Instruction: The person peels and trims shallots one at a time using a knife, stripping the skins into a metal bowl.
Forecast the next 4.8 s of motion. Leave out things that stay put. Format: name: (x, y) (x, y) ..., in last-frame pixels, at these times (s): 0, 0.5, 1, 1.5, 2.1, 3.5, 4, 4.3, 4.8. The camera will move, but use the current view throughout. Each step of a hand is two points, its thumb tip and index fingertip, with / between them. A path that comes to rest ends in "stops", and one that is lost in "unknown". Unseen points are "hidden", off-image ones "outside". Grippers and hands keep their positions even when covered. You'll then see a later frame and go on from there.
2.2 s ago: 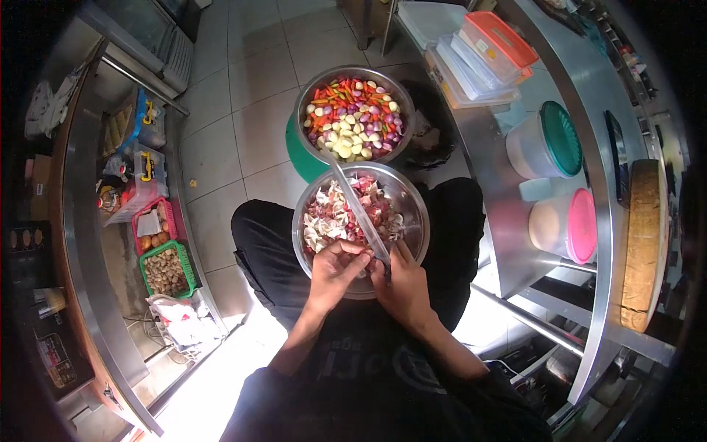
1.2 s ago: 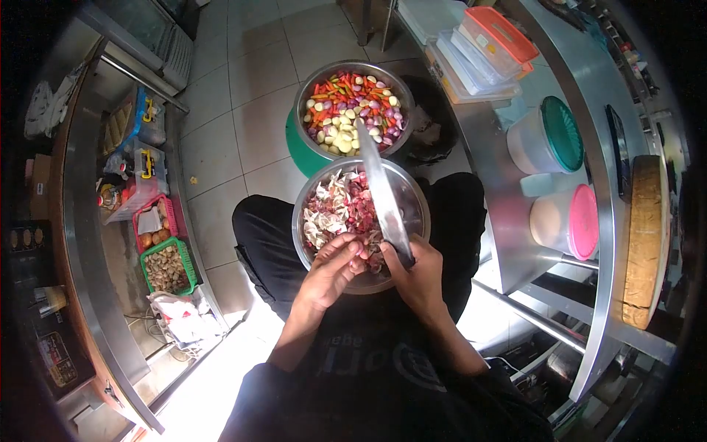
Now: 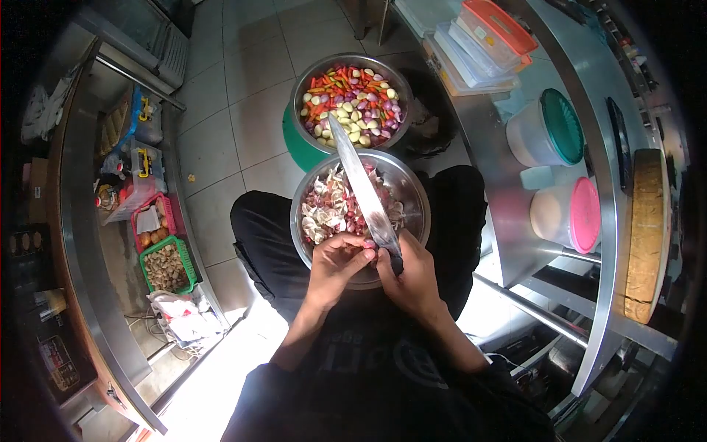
large kitchen knife with black handle: (365, 196) (358, 199) (353, 200) (381, 185) (363, 194) (368, 192) (374, 189) (348, 198) (341, 200)
left hand: (369, 254)/(367, 243) (370, 252)/(370, 241) (370, 253)/(370, 243) (372, 248)/(374, 235) (363, 244)/(367, 231) (363, 241)/(370, 227) (350, 237)/(359, 226) (356, 247)/(358, 235) (359, 251)/(353, 240)

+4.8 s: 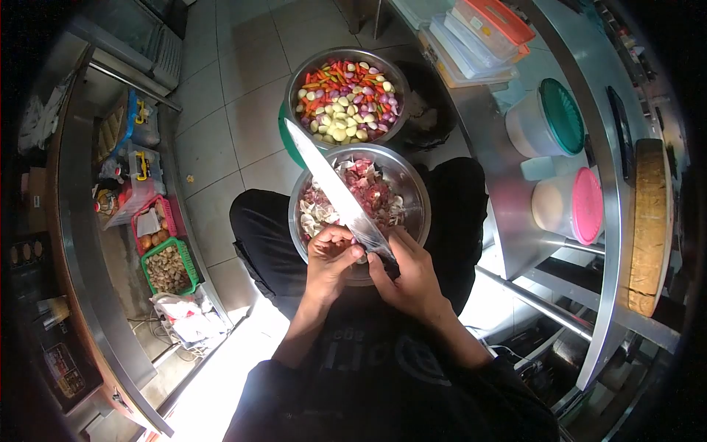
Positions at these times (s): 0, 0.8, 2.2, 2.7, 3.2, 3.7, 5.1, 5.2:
large kitchen knife with black handle: (338, 196) (337, 197) (356, 191) (352, 192) (347, 194) (349, 192) stops
left hand: (358, 247)/(351, 237) (367, 259)/(356, 244) (358, 243)/(359, 229) stops

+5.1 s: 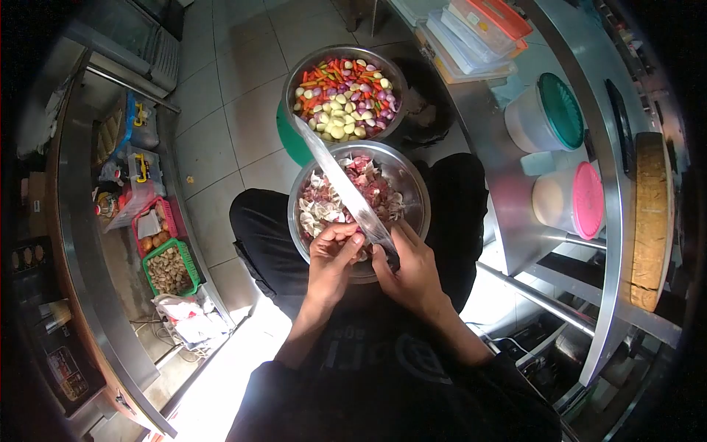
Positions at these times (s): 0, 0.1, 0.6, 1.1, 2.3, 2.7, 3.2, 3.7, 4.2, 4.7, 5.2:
large kitchen knife with black handle: (346, 190) (350, 188) (349, 186) (353, 187) (355, 188) (367, 182) (402, 169) (389, 177) (361, 189) (396, 171) (403, 173)
left hand: (356, 240)/(355, 225) (359, 241)/(358, 228) (364, 243)/(363, 231) (361, 240)/(361, 227) (366, 242)/(364, 228) (368, 241)/(371, 225) (347, 228)/(359, 217) (345, 173)/(356, 161) (360, 243)/(366, 204) (368, 240)/(374, 227) (368, 237)/(372, 224)
right hand: (377, 249)/(385, 236) (380, 248)/(387, 238) (381, 246)/(389, 238) (380, 246)/(390, 236) (381, 245)/(390, 234) (385, 240)/(393, 232) (395, 234)/(398, 222) (398, 239)/(404, 230) (367, 258)/(376, 240) (383, 242)/(388, 230) (394, 234)/(399, 224)

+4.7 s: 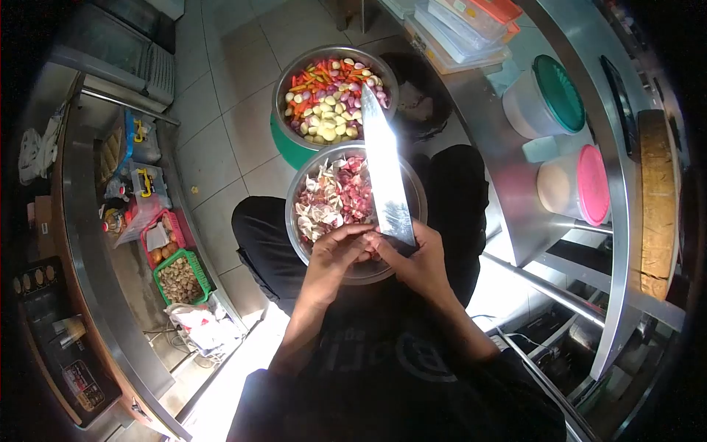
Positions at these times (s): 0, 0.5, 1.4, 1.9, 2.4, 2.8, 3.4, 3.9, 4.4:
large kitchen knife with black handle: (386, 170) (393, 172) (345, 194) (342, 192) (352, 185) (352, 185) (399, 167) (352, 185) (342, 194)
left hand: (362, 241)/(368, 228) (361, 240)/(365, 226) (357, 235)/(357, 230) (360, 238)/(358, 233) (355, 233)/(362, 226) (355, 231)/(349, 228) (345, 238)/(351, 227) (349, 238)/(353, 219) (360, 239)/(338, 204)
right hand: (377, 244)/(381, 231) (387, 235)/(393, 224) (380, 247)/(378, 231) (378, 249)/(382, 233) (379, 242)/(385, 232) (376, 245)/(381, 230) (390, 233)/(393, 219) (377, 242)/(379, 227) (377, 246)/(375, 228)

